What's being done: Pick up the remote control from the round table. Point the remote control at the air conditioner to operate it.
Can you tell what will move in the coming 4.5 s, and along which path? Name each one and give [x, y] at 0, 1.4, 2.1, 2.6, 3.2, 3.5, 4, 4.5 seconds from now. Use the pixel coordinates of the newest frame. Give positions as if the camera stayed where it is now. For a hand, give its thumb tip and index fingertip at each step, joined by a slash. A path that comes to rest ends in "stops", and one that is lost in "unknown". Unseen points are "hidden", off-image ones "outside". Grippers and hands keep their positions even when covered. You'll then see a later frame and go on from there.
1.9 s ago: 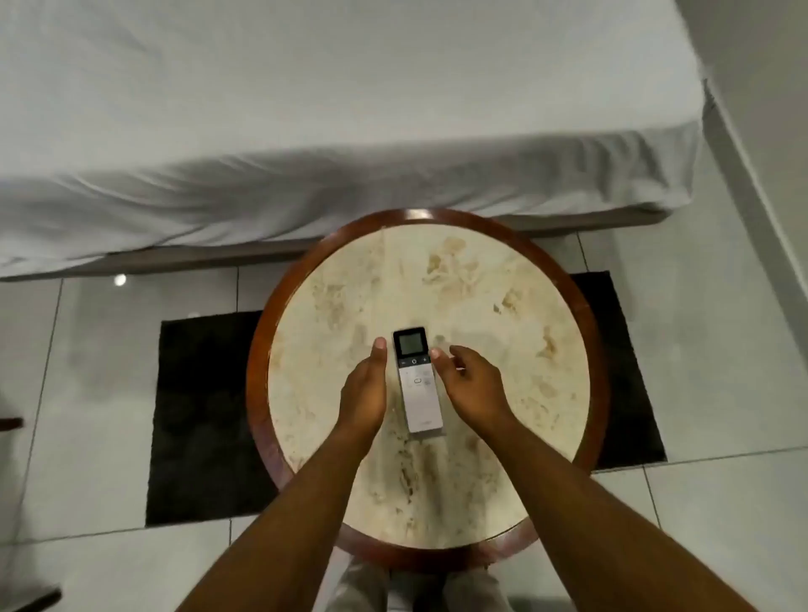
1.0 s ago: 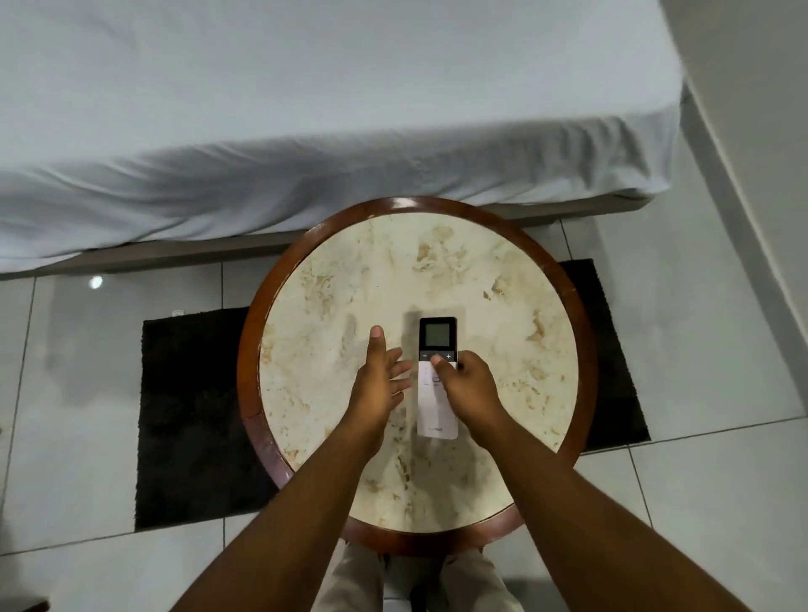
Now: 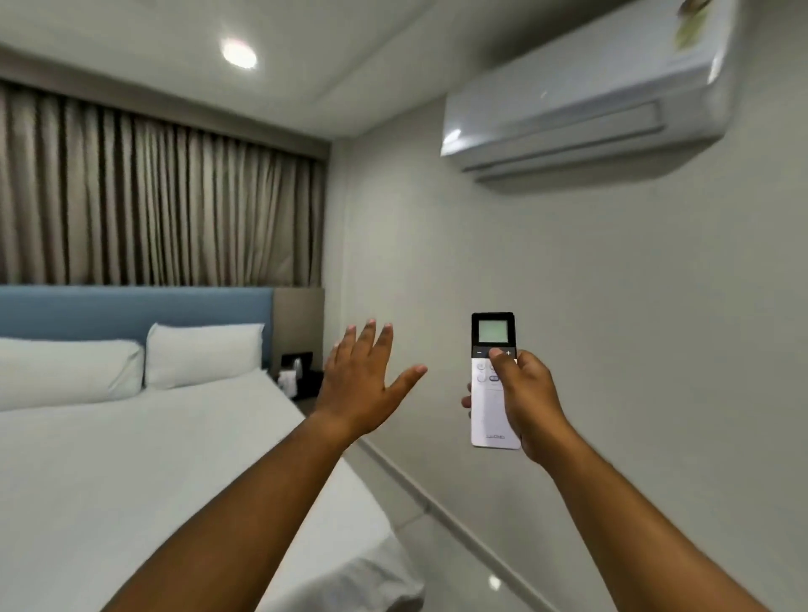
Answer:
white remote control with black display: [495, 380] [654, 228] [680, 213] [684, 213] [682, 209] [685, 215] [707, 210] [724, 203]
left hand: [422, 361]/[389, 314] [541, 226]/[496, 149] [558, 227]/[511, 149] [560, 224]/[511, 143] [556, 225]/[508, 145] [557, 225]/[509, 143] [567, 221]/[512, 137] [571, 213]/[510, 129]
right hand: [499, 347]/[492, 358] [649, 203]/[636, 214] [675, 197]/[657, 205] [678, 195]/[661, 202] [677, 195]/[662, 188] [679, 198]/[664, 189] [703, 194]/[686, 183] [719, 185]/[702, 178]

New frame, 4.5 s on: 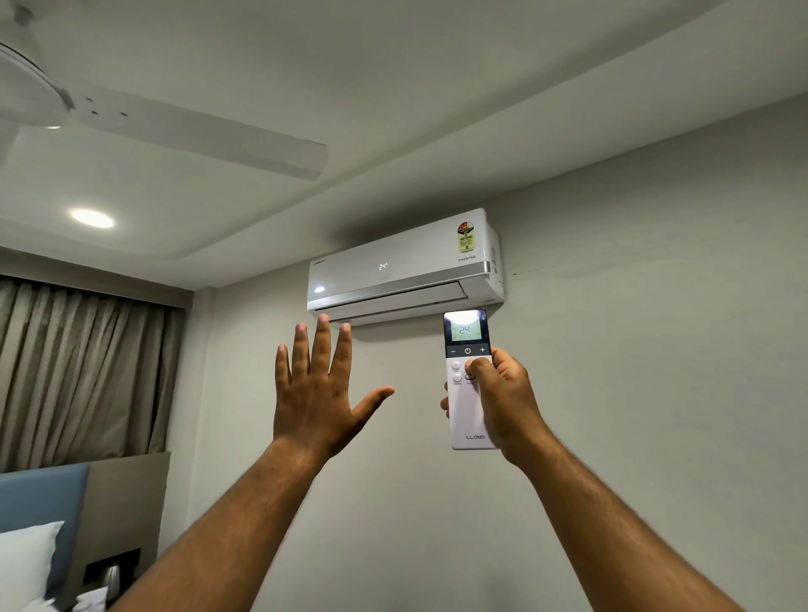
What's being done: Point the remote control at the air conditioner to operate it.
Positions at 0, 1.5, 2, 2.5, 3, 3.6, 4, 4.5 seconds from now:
white remote control with black display: [470, 380] [456, 386] [449, 389] [448, 392] stops
left hand: [387, 386]/[340, 325] [382, 391]/[335, 330] [377, 393]/[331, 334] [374, 397]/[328, 337] [371, 394]/[325, 337] [370, 399]/[325, 342] stops
right hand: [471, 364]/[463, 358] [455, 371]/[450, 363] [450, 374]/[443, 366] [448, 377]/[441, 370] stops

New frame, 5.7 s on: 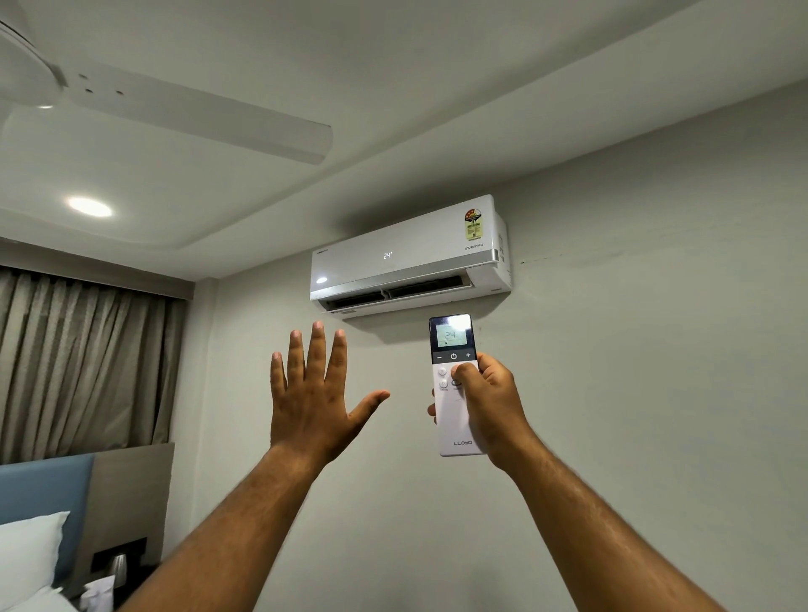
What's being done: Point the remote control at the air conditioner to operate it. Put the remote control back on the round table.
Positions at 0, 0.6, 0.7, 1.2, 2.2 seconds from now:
white remote control with black display: [456, 385] [399, 414] [360, 441] outside hidden
left hand: [382, 391]/[334, 331] [342, 394]/[346, 402] [324, 419]/[332, 431] outside unknown
right hand: [456, 369]/[449, 362] [399, 401]/[389, 405] [367, 421]/[354, 423] outside unknown

